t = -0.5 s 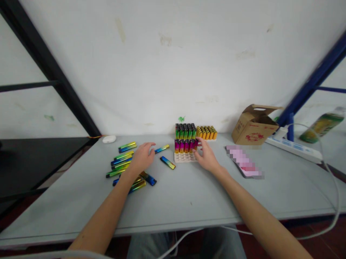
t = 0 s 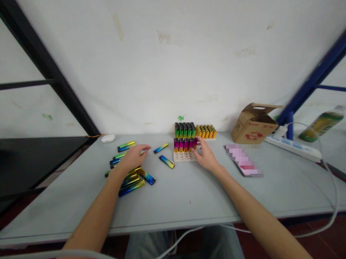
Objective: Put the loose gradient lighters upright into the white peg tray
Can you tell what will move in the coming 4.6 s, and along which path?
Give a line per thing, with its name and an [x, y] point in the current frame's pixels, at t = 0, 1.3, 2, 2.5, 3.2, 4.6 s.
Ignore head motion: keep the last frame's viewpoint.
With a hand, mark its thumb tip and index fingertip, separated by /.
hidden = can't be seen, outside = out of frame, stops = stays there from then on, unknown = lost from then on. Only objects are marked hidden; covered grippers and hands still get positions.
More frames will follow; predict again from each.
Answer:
blue-yellow gradient lighter: [161, 148] [160, 143] [174, 155] [170, 151] [167, 154] [161, 155]
left hand: [148, 151]/[151, 149] [157, 144]/[155, 136] [173, 151]/[170, 142] [172, 148]/[175, 147] [169, 148]/[171, 150] [162, 144]/[162, 161]
right hand: [194, 150]/[194, 136] [193, 151]/[193, 137] [176, 164]/[178, 167] [179, 156]/[176, 159] [201, 138]/[181, 144] [201, 142]/[200, 137]

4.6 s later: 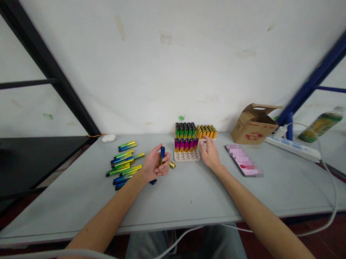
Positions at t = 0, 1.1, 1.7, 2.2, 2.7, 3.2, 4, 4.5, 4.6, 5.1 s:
blue-yellow gradient lighter: [162, 155] [178, 163] [178, 163] [176, 160] [167, 155] stops
left hand: [164, 144]/[164, 161] [184, 164]/[188, 169] [185, 165]/[188, 170] [182, 159]/[183, 165] [171, 149]/[173, 157] [166, 143]/[170, 159] [165, 144]/[168, 158] [165, 146]/[165, 160] stops
right hand: [202, 142]/[201, 137] [182, 156]/[180, 159] [182, 155]/[180, 161] [187, 149]/[183, 151] [193, 151]/[195, 148] [191, 154]/[196, 146] [193, 162]/[200, 147] [195, 162]/[200, 148] unknown

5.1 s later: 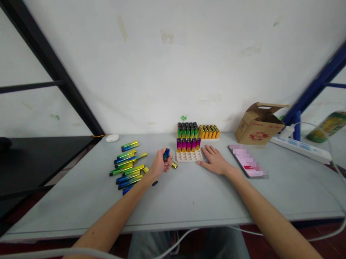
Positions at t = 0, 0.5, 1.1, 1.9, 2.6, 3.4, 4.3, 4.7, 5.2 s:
blue-yellow gradient lighter: [166, 155] [165, 155] [166, 155] [168, 151] [184, 154] [203, 146] [200, 145] stops
blue-yellow gradient lighter: [174, 165] [174, 165] [174, 165] [174, 165] [174, 165] [174, 165] [174, 165] [169, 162] [168, 160]
left hand: [167, 147]/[168, 160] [166, 148]/[167, 159] [166, 149]/[168, 159] [170, 146]/[171, 150] [186, 160]/[188, 158] [181, 157]/[183, 157] [170, 153]/[171, 154] [173, 163]/[167, 152] [167, 163]/[166, 159]

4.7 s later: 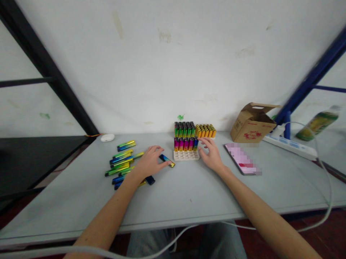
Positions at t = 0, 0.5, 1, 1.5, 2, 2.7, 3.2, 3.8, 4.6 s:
blue-yellow gradient lighter: [167, 160] [166, 159] [162, 147] [161, 149] [162, 152] [178, 154] [182, 157] [182, 160] [169, 152]
left hand: [170, 162]/[164, 151] [165, 162]/[163, 159] [162, 142]/[163, 147] [157, 140]/[162, 151] [159, 142]/[164, 154] [179, 155]/[180, 154] [184, 159]/[185, 164] [185, 162]/[184, 169] [174, 150]/[171, 154]
right hand: [200, 148]/[197, 139] [199, 148]/[198, 139] [198, 150]/[197, 139] [199, 148]/[203, 133] [198, 148]/[200, 136] [184, 150]/[179, 149] [181, 152]/[177, 154] [183, 153]/[182, 162] [198, 145]/[200, 140]

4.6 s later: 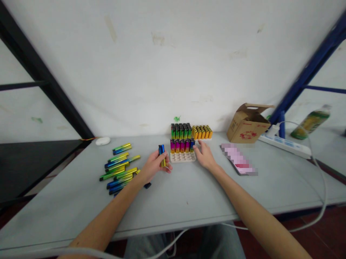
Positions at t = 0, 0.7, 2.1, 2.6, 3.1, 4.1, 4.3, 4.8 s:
blue-yellow gradient lighter: [162, 155] [158, 155] [157, 156] [157, 156] [166, 154] [180, 153] [190, 146] [193, 147]
left hand: [169, 152]/[167, 156] [158, 145]/[158, 161] [157, 148]/[157, 161] [156, 147]/[158, 160] [169, 153]/[169, 155] [175, 160]/[175, 155] [172, 164]/[174, 159] [171, 166]/[175, 161]
right hand: [194, 146]/[196, 141] [192, 149]/[192, 146] [192, 149]/[192, 146] [192, 149]/[191, 146] [196, 145]/[193, 143] [183, 152]/[185, 147] [193, 145]/[193, 141] [196, 146]/[195, 142]

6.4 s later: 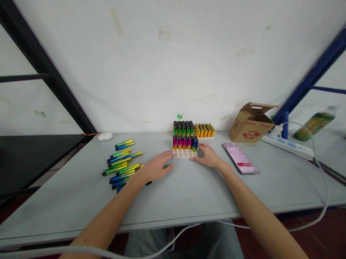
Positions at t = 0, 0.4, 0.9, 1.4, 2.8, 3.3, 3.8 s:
blue-yellow gradient lighter: [148, 183] [148, 183] [148, 183] [155, 165] [160, 147] [163, 147] [164, 149]
left hand: [173, 165]/[176, 155] [154, 145]/[154, 146] [163, 147]/[162, 145] [156, 164]/[161, 157] [171, 147]/[170, 149] [170, 145]/[171, 148] [164, 141]/[172, 145]

